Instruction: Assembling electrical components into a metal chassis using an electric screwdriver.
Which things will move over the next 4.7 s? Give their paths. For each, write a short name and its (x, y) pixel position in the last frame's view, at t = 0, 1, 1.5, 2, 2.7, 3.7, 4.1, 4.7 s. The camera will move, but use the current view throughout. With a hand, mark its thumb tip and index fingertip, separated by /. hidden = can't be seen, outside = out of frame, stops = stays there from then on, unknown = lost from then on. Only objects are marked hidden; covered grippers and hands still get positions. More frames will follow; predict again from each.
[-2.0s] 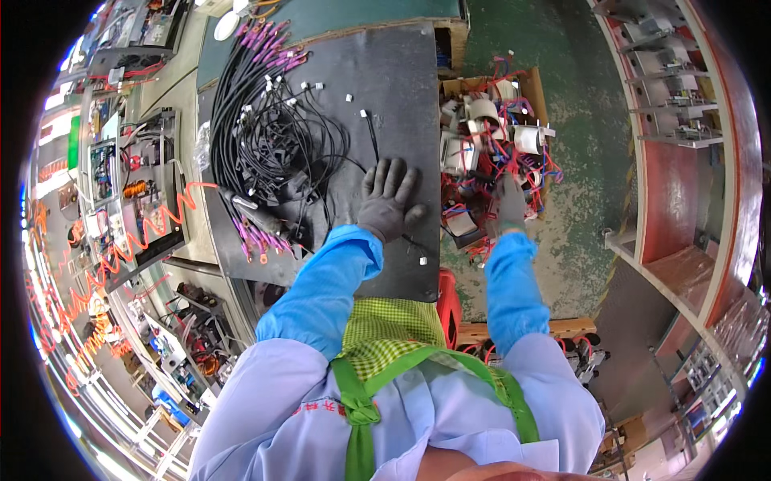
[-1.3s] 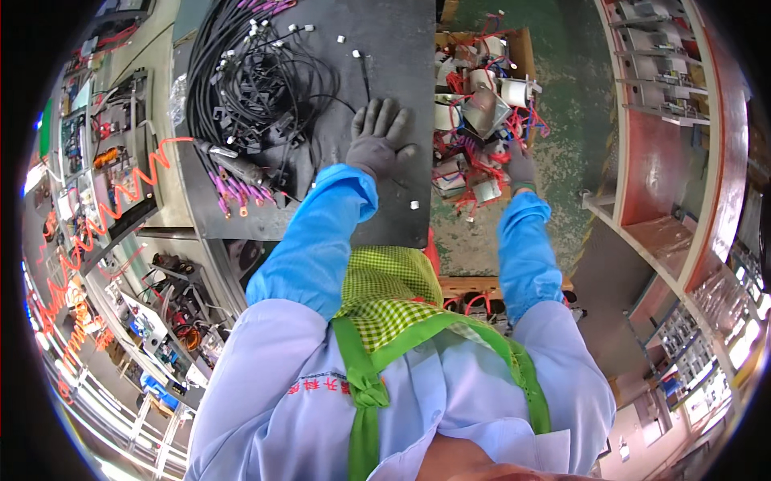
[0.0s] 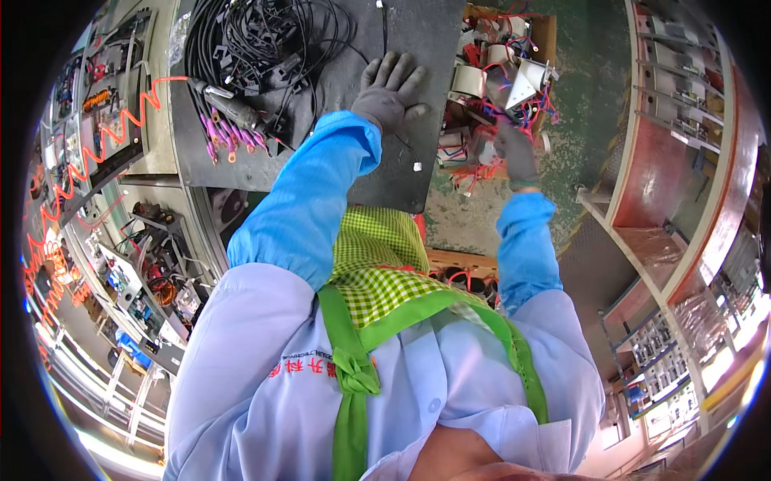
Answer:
red wire harness with metal module and black switch: (488, 150) (568, 158) (436, 165) (427, 157) (344, 202) (316, 143) (198, 439) (149, 444)
white cylindrical capacitor with metal bracket: (537, 78) (537, 78) (537, 78) (537, 78) (537, 78) (534, 76) (422, 86) (124, 234)
left hand: (422, 110)/(423, 71) (404, 146)/(427, 112) (492, 94)/(498, 115) (403, 98)/(425, 118) (351, 52)/(376, 91) (359, 43)/(350, 75) outside/(203, 412) (137, 416)/(126, 396)
right hand: (499, 127)/(493, 138) (694, 181)/(672, 178) (457, 136)/(453, 125) (498, 142)/(501, 124) (452, 118)/(476, 100) (556, 89)/(553, 84) (497, 104)/(483, 81) (117, 333)/(107, 314)

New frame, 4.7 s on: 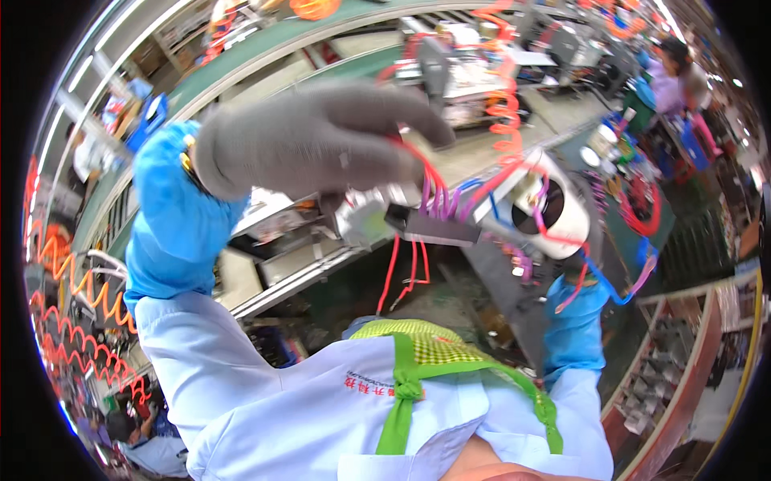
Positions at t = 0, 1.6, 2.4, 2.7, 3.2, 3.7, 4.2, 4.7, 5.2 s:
red wire harness with metal module and black switch: (404, 214) (213, 180) (191, 200) stops
white cylindrical capacitor with metal bracket: (548, 210) (239, 131) (235, 147) stops
silver power screwdriver with orange coiled hose: hidden hidden hidden hidden hidden outside outside outside (201, 99)
left hand: (411, 175)/(435, 156) (228, 162)/(228, 159) (228, 283)/(233, 276) (267, 420)/(266, 423) (272, 406)/(274, 411) (232, 366)/(232, 367) (238, 395)/(239, 392) (164, 227)/(170, 222) (175, 147)/(185, 144)
right hand: (586, 236)/(574, 214) (265, 116)/(264, 113) (268, 110)/(267, 105) (260, 93)/(264, 90) (238, 47)/(242, 39) outside outside (200, 2)/outside (195, 133)/(206, 80)

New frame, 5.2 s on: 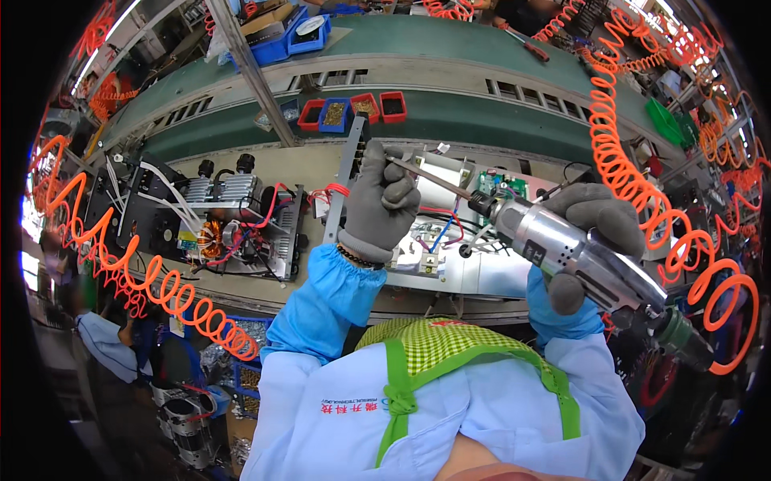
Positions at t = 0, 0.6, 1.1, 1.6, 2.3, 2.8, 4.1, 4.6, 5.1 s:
silver power screwdriver with orange coiled hose: (572, 255) (625, 193) (573, 164) (552, 148) (540, 144) (516, 116) (527, 116) (604, 138) (572, 118)
left hand: (367, 145)/(388, 154) (454, 137)/(444, 125) (445, 163)/(437, 156) (444, 160)/(439, 153) (453, 158)/(442, 153) (454, 158)/(444, 152) (465, 150)/(454, 143) (411, 106)/(421, 101) (398, 102)/(409, 109)
right hand: (546, 314)/(582, 212) (629, 181)/(653, 137) (516, 166)/(535, 137) (508, 151)/(525, 123) (501, 151)/(517, 129) (486, 125)/(501, 113) (489, 125)/(498, 108) (636, 143)/(630, 87) (606, 113)/(594, 65)

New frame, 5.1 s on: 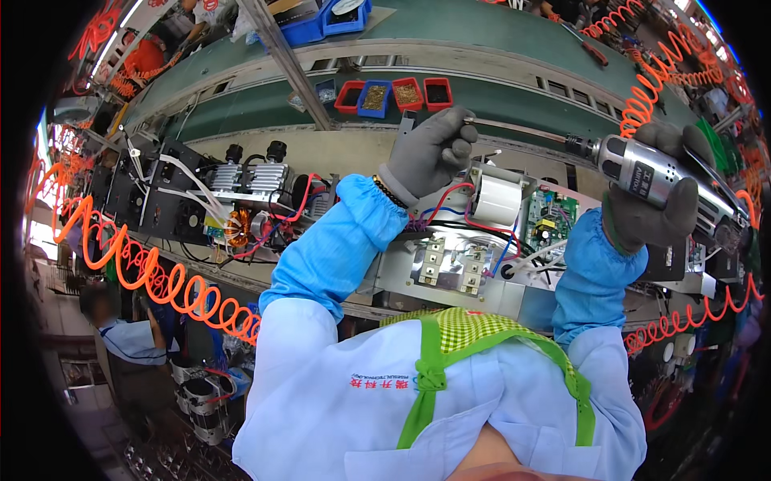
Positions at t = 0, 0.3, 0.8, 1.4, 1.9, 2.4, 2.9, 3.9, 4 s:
silver power screwdriver with orange coiled hose: (657, 180) (654, 183) (651, 181) (611, 128) (529, 120) (527, 120) (518, 113) outside hidden
left hand: (456, 110)/(468, 118) (451, 106)/(463, 114) (455, 106)/(468, 115) (479, 167)/(478, 164) (476, 174)/(482, 164) (475, 174)/(482, 159) (475, 164)/(477, 150) (483, 163)/(485, 148) (458, 156)/(462, 138)
right hand: (693, 191)/(688, 122) (680, 198)/(681, 123) (672, 197)/(676, 122) (578, 111)/(591, 87) (479, 140)/(490, 112) (478, 141)/(489, 117) (473, 136)/(485, 119) outside (554, 1)/outside

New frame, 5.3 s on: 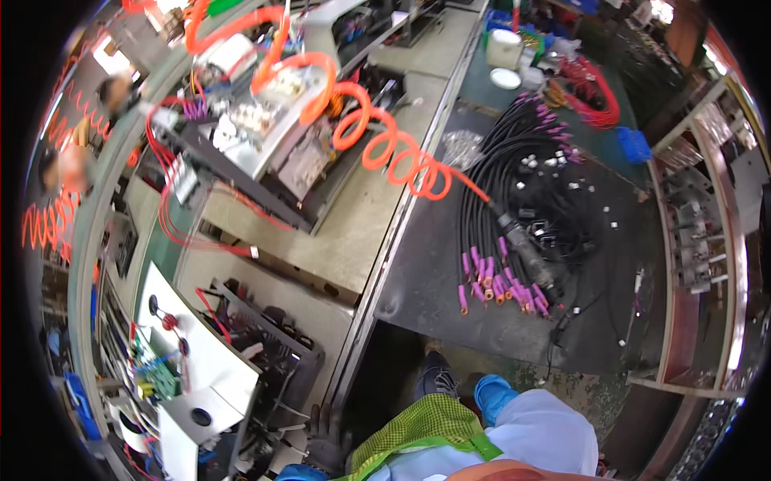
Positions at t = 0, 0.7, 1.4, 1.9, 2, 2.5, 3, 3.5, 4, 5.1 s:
left hand: (351, 435)/(338, 413) (335, 471)/(330, 448) (327, 439)/(313, 419) (333, 428)/(301, 418) (329, 427)/(298, 417) (328, 473)/(315, 462) (227, 432)/(216, 426) (241, 453)/(217, 438) (246, 462)/(222, 452) outside
right hand: (456, 384)/(458, 383) (484, 426)/(487, 422) (461, 346)/(461, 339) (418, 332)/(415, 320) (394, 362)/(384, 347) (239, 435)/(223, 412) (218, 404)/(213, 387) (243, 435)/(216, 422) (254, 446)/(243, 443) (231, 421)/(225, 414)

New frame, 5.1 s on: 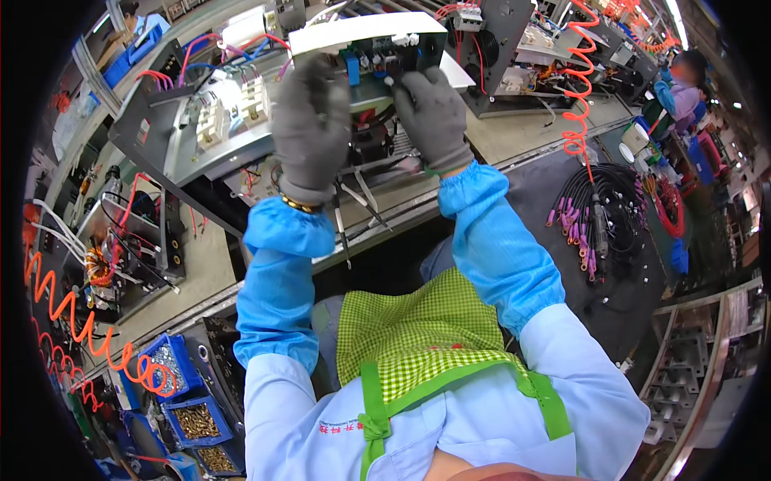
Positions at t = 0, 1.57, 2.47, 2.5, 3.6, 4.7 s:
left hand: (343, 81)/(319, 58) (337, 76)/(300, 32) (338, 76)/(314, 44) (338, 76)/(313, 45) (445, 69)/(420, 36) (367, 82)/(370, 92)
right hand: (399, 92)/(403, 84) (404, 74)/(413, 68) (424, 69)/(417, 71) (425, 67)/(413, 72) (418, 76)/(414, 69) (380, 101)/(380, 88)

